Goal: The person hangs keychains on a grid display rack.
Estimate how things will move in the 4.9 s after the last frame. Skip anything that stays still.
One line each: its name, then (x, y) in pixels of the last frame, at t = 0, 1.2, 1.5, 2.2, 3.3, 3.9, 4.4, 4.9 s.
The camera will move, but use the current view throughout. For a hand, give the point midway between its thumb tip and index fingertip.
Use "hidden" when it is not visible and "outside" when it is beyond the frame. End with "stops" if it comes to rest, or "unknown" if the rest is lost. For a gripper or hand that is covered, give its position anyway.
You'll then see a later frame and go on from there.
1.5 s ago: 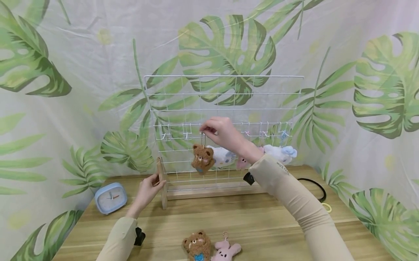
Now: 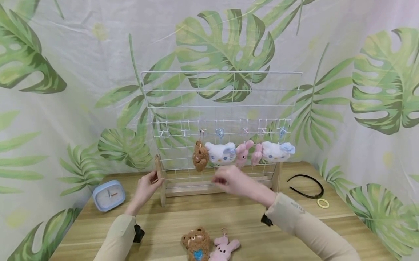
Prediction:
pink bunny plush keychain: (224, 249) (224, 250) (224, 249) (222, 237) (189, 168) (186, 156) stops
right hand: (206, 183) (219, 225) (219, 221) (217, 209) (182, 140) (178, 130) (180, 134) (188, 198)

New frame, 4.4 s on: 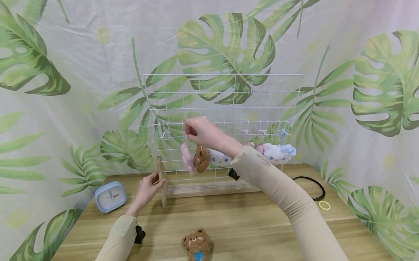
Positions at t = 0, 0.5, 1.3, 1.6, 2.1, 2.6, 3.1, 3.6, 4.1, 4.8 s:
brown bear plush keychain with blue heart: (197, 246) (197, 246) (197, 249) (197, 248) (198, 249) (200, 246) (195, 228) (185, 192) (168, 164) (166, 161)
right hand: (182, 135) (189, 199) (188, 230) (185, 231) (186, 234) (187, 227) (183, 204) (174, 169) (159, 141) (155, 134)

